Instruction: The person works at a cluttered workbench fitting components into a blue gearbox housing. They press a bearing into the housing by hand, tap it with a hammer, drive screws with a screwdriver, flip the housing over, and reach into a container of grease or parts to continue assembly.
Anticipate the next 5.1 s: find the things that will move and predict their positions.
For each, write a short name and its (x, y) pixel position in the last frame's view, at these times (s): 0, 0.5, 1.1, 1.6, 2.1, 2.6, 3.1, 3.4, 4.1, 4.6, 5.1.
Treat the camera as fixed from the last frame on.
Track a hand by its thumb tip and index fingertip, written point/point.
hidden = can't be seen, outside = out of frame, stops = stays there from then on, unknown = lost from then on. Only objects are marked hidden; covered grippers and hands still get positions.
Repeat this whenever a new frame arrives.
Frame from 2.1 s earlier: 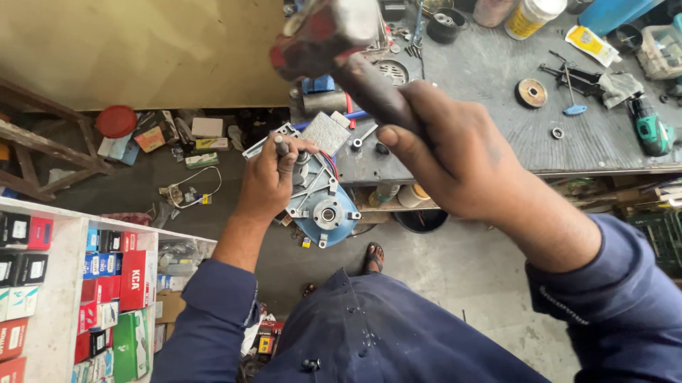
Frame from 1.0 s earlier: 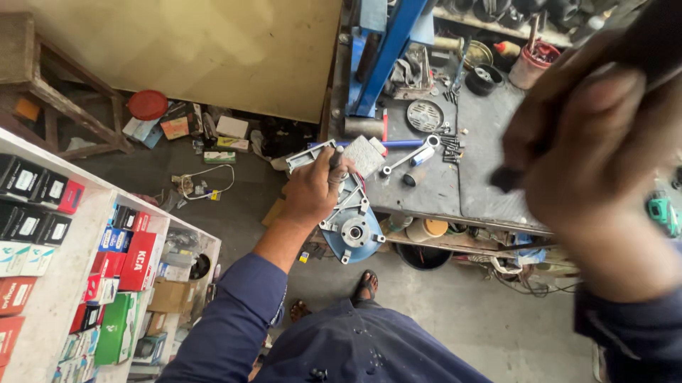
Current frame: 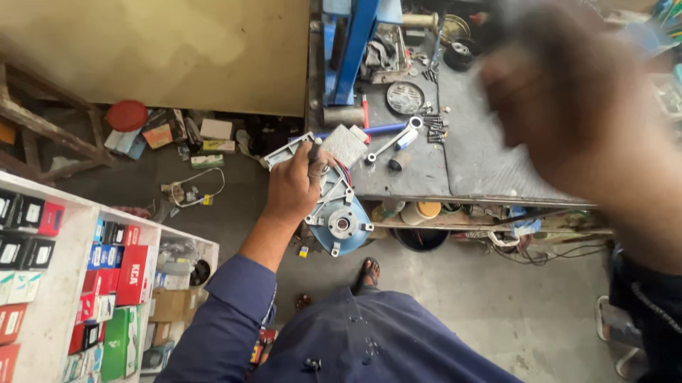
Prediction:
red-headed hammer: (533, 43) (362, 126) (451, 213) (506, 173) (516, 154) (513, 159) stops
steel punch rod: (315, 151) (316, 149) (302, 154) (281, 161) (400, 193) (499, 164) stops
blue gearbox housing: (324, 199) (324, 199) (324, 199) (324, 199) (324, 199) (324, 199) (319, 182) (314, 190) (341, 199) (368, 208) (379, 198)
steel vise handle: hidden hidden hidden hidden hidden hidden hidden hidden hidden (277, 223) (297, 240)
left hand: (326, 155)/(323, 158) (325, 154)/(323, 150) (320, 156)/(320, 155) (294, 158)/(289, 152) (417, 187)/(403, 172) (490, 173)/(489, 150) (364, 202)/(304, 185) (352, 212)/(284, 196) (369, 256)/(326, 200) (252, 223)/(289, 225) (296, 251)/(300, 233)
right hand: (493, 85)/(495, 79) (412, 178)/(427, 165) (452, 221)/(453, 216) (502, 190)/(524, 166) (497, 186)/(513, 158) (500, 196)/(504, 174) (461, 181)/(464, 158) (428, 204)/(424, 181) (380, 258)/(361, 203) (389, 251)/(373, 212) (396, 244)/(382, 208)

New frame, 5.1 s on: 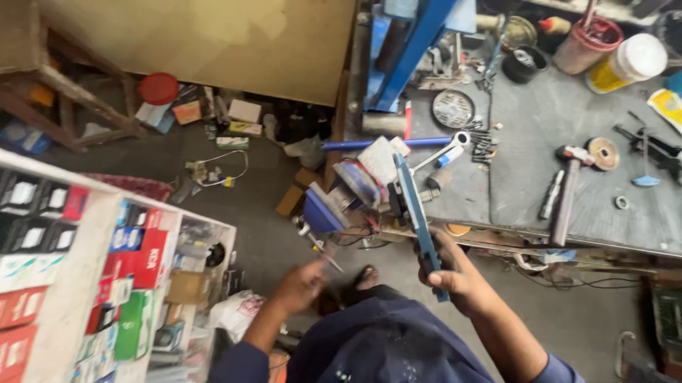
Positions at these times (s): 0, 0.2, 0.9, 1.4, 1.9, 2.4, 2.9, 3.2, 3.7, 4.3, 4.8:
blue gearbox housing: (418, 223) (418, 216) (371, 218) (394, 242) (389, 224) (391, 227) (364, 215) (356, 214) (355, 208) stops
steel vise handle: (323, 253) (273, 193) (291, 207) (290, 204) (292, 202) (295, 208) (298, 216) (301, 221) (304, 218) (308, 246) (289, 206)
left hand: (321, 266)/(326, 244) (227, 202)/(270, 174) (276, 225)/(277, 227) (284, 216)/(299, 197) (291, 226)/(306, 208) (308, 221)/(291, 186) (327, 199)/(330, 187) (320, 203)/(324, 190) (289, 190)/(308, 207) (318, 284)/(318, 279) (266, 161)/(278, 167)
right hand: (432, 281)/(417, 231) (418, 278)/(435, 221) (355, 273)/(411, 221) (386, 297)/(413, 257) (368, 277)/(411, 235) (385, 287)/(404, 241) (349, 282)/(399, 226) (350, 275)/(399, 210) (372, 273)/(397, 188) stops

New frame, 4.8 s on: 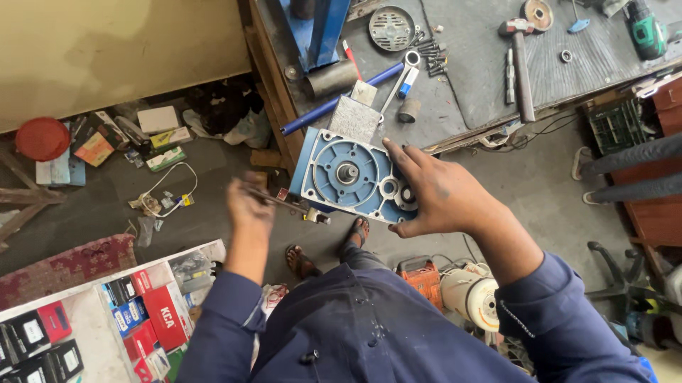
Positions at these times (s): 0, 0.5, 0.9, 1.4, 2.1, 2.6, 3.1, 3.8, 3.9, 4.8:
steel vise handle: (279, 202) (343, 224) (309, 223) (261, 195) (316, 226) (305, 218) (306, 214) (302, 219) (289, 212) (298, 221)
left hand: (230, 168)/(245, 168) (377, 244)/(379, 223) (312, 229)/(316, 228) (190, 154)/(212, 156) (344, 214)/(348, 202) (285, 204)/(307, 206) (295, 209)/(307, 217) (287, 194)/(309, 197) (262, 177)/(283, 181) (281, 206)/(297, 210)

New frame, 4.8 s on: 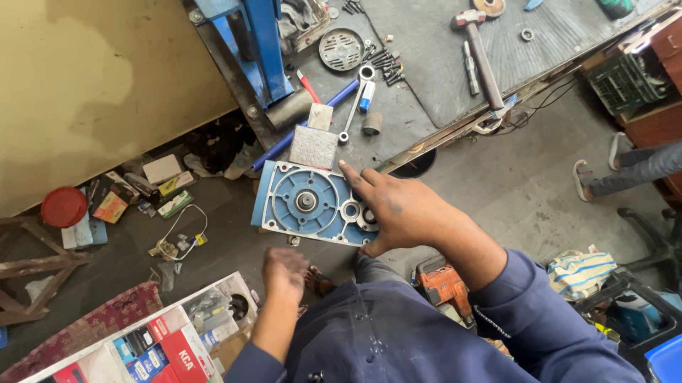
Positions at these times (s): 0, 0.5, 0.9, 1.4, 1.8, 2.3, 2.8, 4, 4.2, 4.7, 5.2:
blue gearbox housing: (317, 204) (315, 205) (312, 203) (312, 205) (302, 208) (283, 219) (325, 211) (453, 176) (453, 176) hidden hidden
steel vise handle: (293, 247) (256, 235) (253, 236) (279, 238) (285, 233) (318, 237) (318, 237) (318, 237) hidden hidden hidden
left hand: (266, 238)/(285, 238) (184, 221)/(203, 231) (186, 216)/(204, 227) (239, 217)/(250, 245) (225, 223)/(248, 225) (267, 219)/(248, 195) (272, 204)/(261, 181) (587, 138)/(590, 141) (561, 109)/(588, 116) (508, 44)/(501, 43) (531, 45)/(526, 29)
right hand: (371, 254)/(344, 159) (371, 256)/(342, 159) (363, 256)/(346, 159) (358, 249)/(346, 168) (354, 245)/(341, 170) (316, 220)/(307, 186) (304, 213)/(307, 194) (610, 182)/(628, 142) (571, 166)/(583, 122) (563, 113)/(565, 99) (549, 38)/(552, 14)

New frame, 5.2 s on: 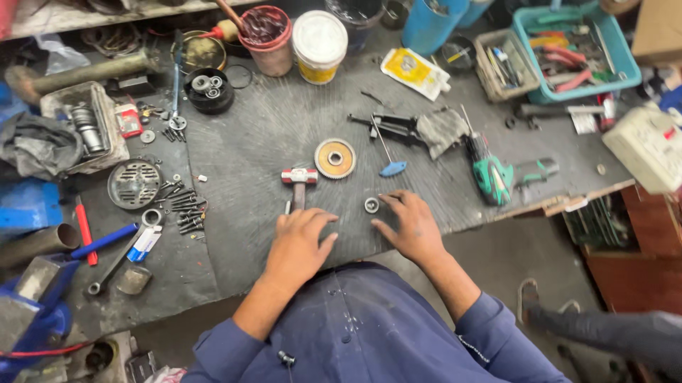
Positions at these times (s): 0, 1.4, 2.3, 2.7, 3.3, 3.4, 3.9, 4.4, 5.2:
small metal bearing ring: (371, 204) (352, 211) (373, 223) (379, 219) (385, 220) (385, 220) (374, 215) (351, 211) (349, 218)
grey striped rag: (442, 130) (442, 130) (391, 222) (394, 225) (398, 226) (397, 229) (465, 129) (452, 129) (452, 129)
left hand: (333, 238)/(332, 219) (355, 215)/(348, 207) (390, 222)/(391, 214) (387, 218)/(378, 212) (394, 221)/(377, 213) (395, 222)/(378, 213) (381, 222)/(376, 203) (346, 216)/(353, 198) (358, 226)/(351, 209)
right hand: (377, 225)/(383, 199) (454, 139)/(462, 125) (402, 217)/(405, 211) (402, 220)/(395, 208) (407, 223)/(401, 213) (406, 222)/(402, 213) (464, 164)/(457, 157) (389, 208)/(381, 195) (377, 211)/(379, 202)

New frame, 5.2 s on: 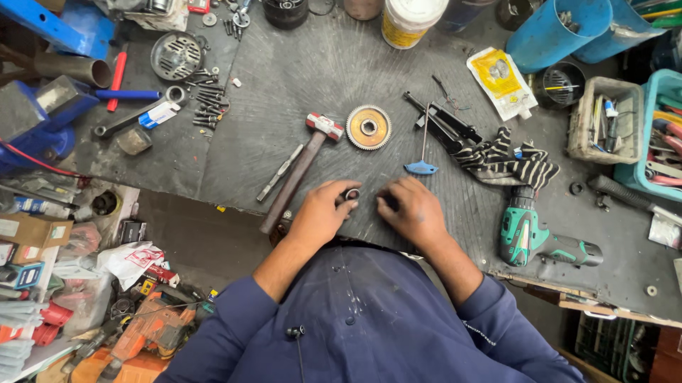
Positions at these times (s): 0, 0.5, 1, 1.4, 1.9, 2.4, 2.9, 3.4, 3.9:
small metal bearing ring: (352, 195) (363, 183) (360, 194) (362, 187) (318, 183) (23, 247) outside outside outside
left hand: (353, 205)/(356, 186) (373, 204)/(375, 188) (368, 199)/(365, 192) (314, 215)/(317, 213) (240, 231)/(250, 229) (13, 254)/(34, 249) outside outside outside
right hand: (381, 202)/(388, 194) (411, 204)/(412, 199) (409, 195)/(408, 190) (368, 204)/(371, 175) (317, 199)/(315, 177) (36, 261)/(4, 229) (26, 191)/(19, 166) (80, 179)/(67, 166) (35, 199)/(53, 177)

